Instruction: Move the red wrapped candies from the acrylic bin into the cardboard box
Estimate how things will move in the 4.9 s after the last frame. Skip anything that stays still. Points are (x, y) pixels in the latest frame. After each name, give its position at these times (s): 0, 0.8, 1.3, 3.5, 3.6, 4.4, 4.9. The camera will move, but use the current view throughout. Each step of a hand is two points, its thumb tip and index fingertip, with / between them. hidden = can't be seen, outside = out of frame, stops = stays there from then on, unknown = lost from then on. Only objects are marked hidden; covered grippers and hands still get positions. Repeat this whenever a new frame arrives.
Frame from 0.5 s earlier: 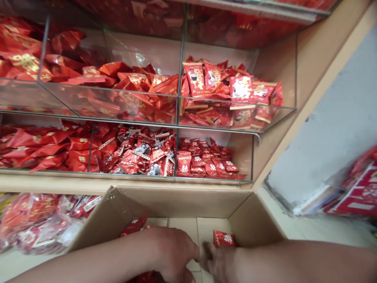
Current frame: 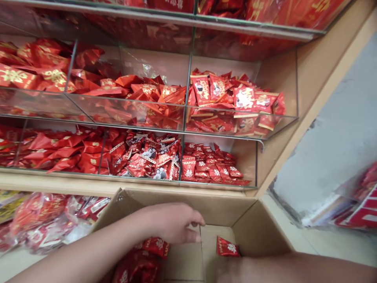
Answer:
left hand: (201, 239)/(206, 226) (204, 182)/(205, 189) (207, 178)/(208, 185) (222, 156)/(221, 150) (223, 157)/(221, 150) outside outside/(201, 281)
right hand: (210, 282)/(209, 275) (209, 203)/(212, 216) (212, 205)/(211, 214) (228, 157)/(225, 151) (228, 156)/(225, 151) outside unknown

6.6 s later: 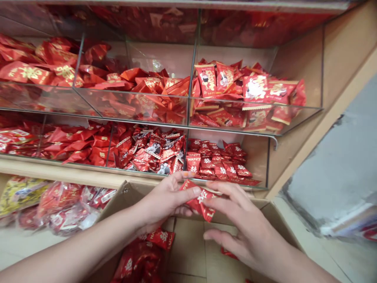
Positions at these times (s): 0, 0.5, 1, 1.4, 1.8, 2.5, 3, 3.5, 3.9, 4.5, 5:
red wrapped candy: (200, 199) (221, 152) hidden hidden hidden hidden hidden hidden hidden hidden hidden
left hand: (204, 190)/(198, 177) (216, 163)/(217, 161) (213, 154)/(212, 149) (216, 155)/(220, 143) (216, 153)/(213, 149) (219, 152)/(216, 148) (222, 153)/(221, 147) (219, 150)/(216, 145) (223, 157)/(221, 149) (211, 151)/(208, 148) (212, 151)/(209, 148)
right hand: (211, 227)/(202, 204) (230, 153)/(228, 155) (219, 147)/(217, 148) (220, 154)/(216, 147) (222, 152)/(222, 141) (229, 155)/(225, 145) (228, 155)/(223, 144) (226, 155)/(220, 142) (223, 154)/(220, 143) (225, 151)/(220, 140) (214, 152)/(213, 148)

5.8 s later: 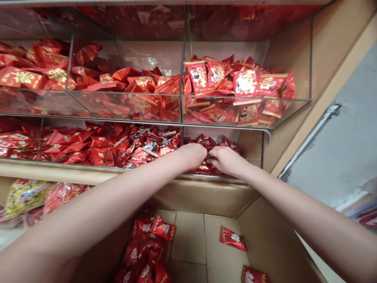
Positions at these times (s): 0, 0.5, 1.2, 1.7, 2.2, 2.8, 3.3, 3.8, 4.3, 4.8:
red wrapped candy: hidden hidden (203, 220) (208, 212) (212, 197) (214, 199) (210, 188) (210, 187) (204, 201) (204, 201)
left hand: (202, 160)/(201, 160) (195, 269)/(195, 257) (202, 226)/(207, 227) (213, 213)/(212, 190) (209, 205)/(211, 196) (211, 208)/(212, 192) (207, 191)/(200, 172) (204, 185)/(198, 201) (212, 213)/(213, 216) (211, 205)/(214, 204)

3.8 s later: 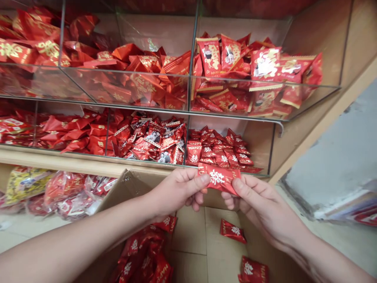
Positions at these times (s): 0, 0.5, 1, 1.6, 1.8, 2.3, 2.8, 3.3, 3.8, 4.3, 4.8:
red wrapped candy: (218, 178) (211, 193) (211, 194) (207, 165) (213, 148) (230, 155) hidden hidden hidden hidden hidden
left hand: (211, 177)/(204, 193) (221, 206)/(222, 208) (220, 198)/(221, 196) (207, 162)/(213, 156) (216, 151)/(216, 139) (231, 156)/(229, 146) (225, 134)/(221, 131) (221, 140)/(218, 136) (217, 149)/(222, 137) (221, 144)/(222, 138) (225, 143)/(222, 137)
right hand: (235, 182)/(227, 188) (224, 203)/(221, 211) (227, 192)/(232, 207) (231, 139)/(230, 131) (231, 142)/(230, 139) (239, 170)/(233, 169) (240, 134)/(239, 135) (231, 141)/(227, 138) (228, 143)/(227, 136) (229, 144)/(228, 134) (235, 147)/(231, 142)

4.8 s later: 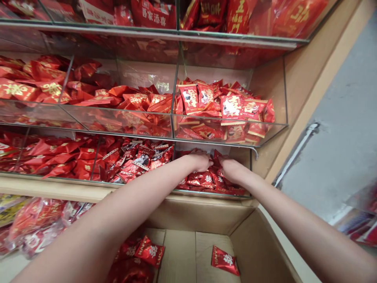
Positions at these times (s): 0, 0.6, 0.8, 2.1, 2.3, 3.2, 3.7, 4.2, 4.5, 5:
red wrapped candy: hidden hidden hidden hidden hidden hidden hidden hidden (183, 227) (185, 216)
left hand: (213, 165)/(211, 159) (216, 166)/(220, 157) (218, 164)/(218, 157) unknown
right hand: (222, 169)/(219, 164) (222, 169)/(219, 163) (224, 161)/(221, 158) (211, 163)/(211, 165) (211, 164)/(212, 166) unknown

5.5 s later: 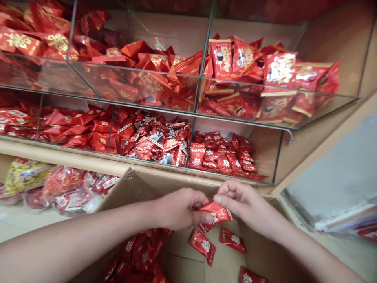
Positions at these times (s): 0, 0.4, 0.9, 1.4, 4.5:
red wrapped candy: (215, 214) (213, 200) (214, 194) (214, 196) hidden
left hand: (214, 223)/(207, 223) (223, 211)/(214, 202) (225, 210)/(215, 195) (226, 214)/(218, 189) (204, 155)/(208, 155)
right hand: (215, 202)/(222, 205) (219, 204)/(218, 180) (223, 197)/(221, 175) (223, 198)/(221, 181) (215, 155)/(213, 157)

